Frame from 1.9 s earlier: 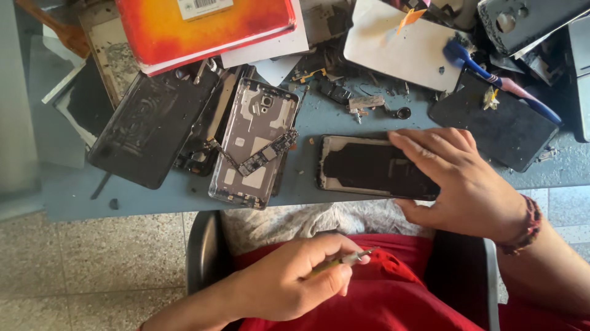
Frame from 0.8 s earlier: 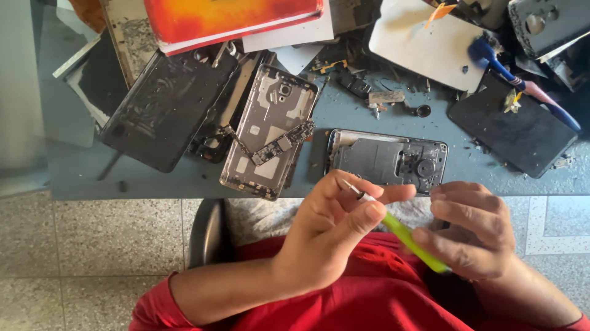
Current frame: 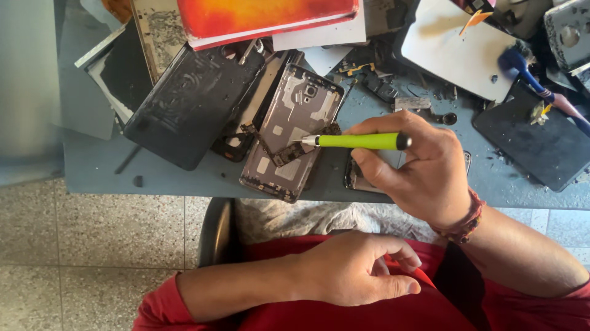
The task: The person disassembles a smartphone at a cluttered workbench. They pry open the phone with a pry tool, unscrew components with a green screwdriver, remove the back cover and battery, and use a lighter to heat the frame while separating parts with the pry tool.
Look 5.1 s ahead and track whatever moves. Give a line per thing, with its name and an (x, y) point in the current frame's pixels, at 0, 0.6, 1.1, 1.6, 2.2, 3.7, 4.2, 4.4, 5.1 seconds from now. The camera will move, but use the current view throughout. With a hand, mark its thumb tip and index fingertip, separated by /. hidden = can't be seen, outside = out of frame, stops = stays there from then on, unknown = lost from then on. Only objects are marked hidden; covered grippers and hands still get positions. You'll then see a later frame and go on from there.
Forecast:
opened black smartphone: (402, 167) (402, 167) (402, 167) (402, 167) (402, 167) (402, 167) (402, 167) (402, 167) (436, 155)
green screwdriver: (355, 141) outside (577, 180) (574, 184) (583, 196) (570, 179) (570, 169) (566, 166) (561, 156)
left hand: (415, 294)/(412, 271) (539, 239)/(540, 226) (521, 214)/(521, 193) (505, 213)/(509, 202) (498, 218)/(505, 208) (433, 178)/(440, 162) (441, 186)/(442, 174) (461, 228)/(465, 215) (456, 191)/(463, 168)
right hand: (362, 153)/(361, 131) outside outside/(587, 181) outside/(585, 190) outside outside (579, 173)/(580, 166) (561, 168)/(573, 158) (550, 155)/(567, 145)

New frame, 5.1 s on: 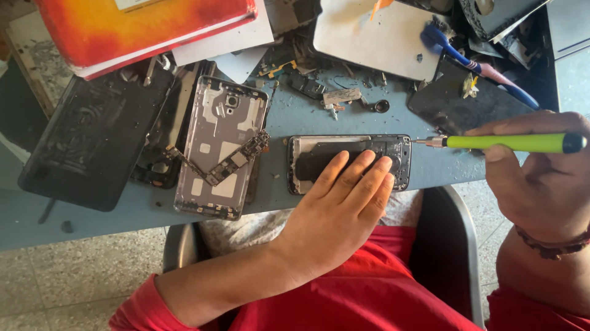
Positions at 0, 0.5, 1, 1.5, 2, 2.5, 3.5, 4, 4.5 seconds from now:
opened black smartphone: (349, 164) (352, 165) (351, 167) (352, 166) (351, 169) (356, 167) (374, 162) stops
green screwdriver: (502, 143) (506, 137) (506, 137) (509, 137) (505, 140) (506, 143) (513, 123) (518, 123) (522, 122)
left hand: (380, 209)/(384, 176) (376, 205)/(387, 177) (376, 207)/(387, 179) (378, 206)/(387, 178) (377, 208)/(386, 180) (382, 205)/(392, 176) (397, 204)/(410, 171) (398, 203)/(412, 170) (402, 203)/(414, 170)
right hand: (489, 144)/(509, 126) (498, 134)/(514, 129) (504, 132)/(510, 130) (510, 138)/(516, 129) (508, 141)/(516, 132) (483, 144)/(502, 127) (481, 132)/(491, 107) (498, 135)/(509, 105) (484, 133)/(507, 103)

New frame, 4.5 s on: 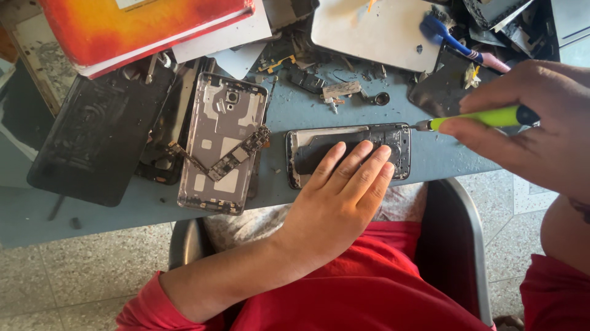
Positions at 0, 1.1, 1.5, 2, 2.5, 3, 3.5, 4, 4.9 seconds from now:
opened black smartphone: (348, 155) (346, 151) (346, 149) (347, 142) (353, 144) (355, 144) (351, 143) stops
green screwdriver: (478, 120) (507, 163) (457, 186) (452, 175) (454, 171) (403, 241) (294, 303) (286, 309) (372, 84)
left hand: (375, 194)/(385, 164) (372, 195)/(383, 164) (373, 204)/(380, 184) (330, 184)/(334, 167) (335, 182)/(337, 167) (336, 182)/(339, 164) (332, 184)/(335, 163) (327, 185)/(331, 166) (329, 180)/(329, 165)
right hand: (447, 130)/(464, 103) (565, 151)/(521, 167) (495, 160)/(463, 177) (465, 152)/(437, 161) (466, 153)/(437, 160) (395, 253)/(378, 252) outside outside (375, 99)/(367, 67)

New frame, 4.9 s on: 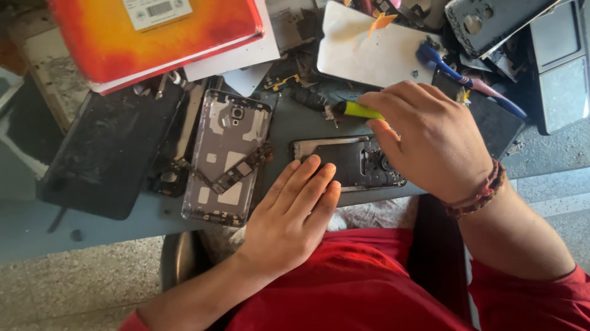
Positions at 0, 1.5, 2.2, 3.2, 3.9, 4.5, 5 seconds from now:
opened black smartphone: (348, 163) (348, 157) (347, 159) (349, 165) (352, 173) (354, 176) (356, 177)
green screwdriver: (369, 113) (376, 139) stops
pink utility knife: hidden (484, 201) (416, 254) (396, 266) (433, 271) (441, 272) (419, 280)
left hand: (331, 197)/(330, 183) (331, 192)/(332, 177) (324, 204)/(332, 183) (327, 212)/(335, 190) (329, 219)/(338, 196) (332, 222)/(339, 202) (332, 226)/(342, 203)
right hand: (371, 126)/(364, 99) (433, 155)/(446, 157) (380, 209)/(393, 216) (374, 220)/(378, 231) (389, 229)/(402, 237) (396, 227)/(409, 245) (388, 225)/(394, 237)

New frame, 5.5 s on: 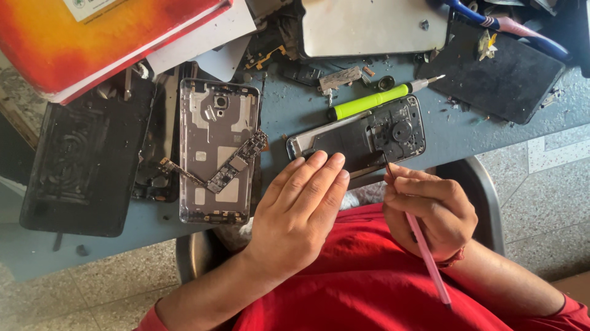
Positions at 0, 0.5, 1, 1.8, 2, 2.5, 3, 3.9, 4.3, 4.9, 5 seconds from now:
opened black smartphone: (356, 140) (358, 141) (359, 140) (360, 140) (359, 141) (362, 142) (367, 144) (369, 141) (375, 145) stops
pink utility knife: (419, 235) (451, 223) (419, 232) (466, 211) (464, 215) (447, 236) (441, 225) (492, 209) (473, 212) (460, 217) (462, 216)
left hand: (337, 194)/(344, 170) (339, 193)/(344, 170) (338, 194)/(344, 170) (339, 194)/(346, 171) (340, 194)/(347, 170) (341, 193)/(348, 172) (344, 193)/(349, 172) (347, 194)/(352, 176) (356, 204)/(363, 193) (403, 254)/(427, 262) (410, 257)/(433, 263)
right hand: (388, 185)/(392, 194) (402, 181)/(411, 190) (392, 182)/(395, 192) (413, 178)/(422, 184) (411, 179)/(419, 185) (412, 191)/(430, 198) (413, 184)/(423, 193) (444, 168)/(473, 171) (434, 169)/(453, 173) (433, 170)/(438, 171) (433, 170)/(436, 171)

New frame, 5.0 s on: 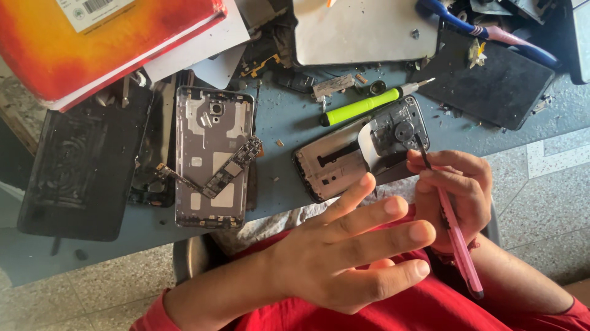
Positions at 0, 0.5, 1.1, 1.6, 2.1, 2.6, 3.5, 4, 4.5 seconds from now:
opened black smartphone: (362, 148) (362, 147) (366, 146) (372, 146) (374, 143) (376, 144) (374, 151) stops
pink utility knife: (452, 221) (405, 205) (416, 228) (441, 226) (433, 226) stops
left hand: (397, 263)/(420, 269) (383, 252)/(415, 266) (352, 189)/(363, 165) (357, 186)/(361, 164) (368, 184)/(377, 158) (372, 180)/(376, 158) (384, 178)/(385, 154) stops
right hand: (422, 174)/(425, 174) (386, 185)/(387, 155) (380, 180)/(394, 168) (432, 172)/(420, 164) (417, 178)/(404, 160) (420, 181)/(404, 161) stops

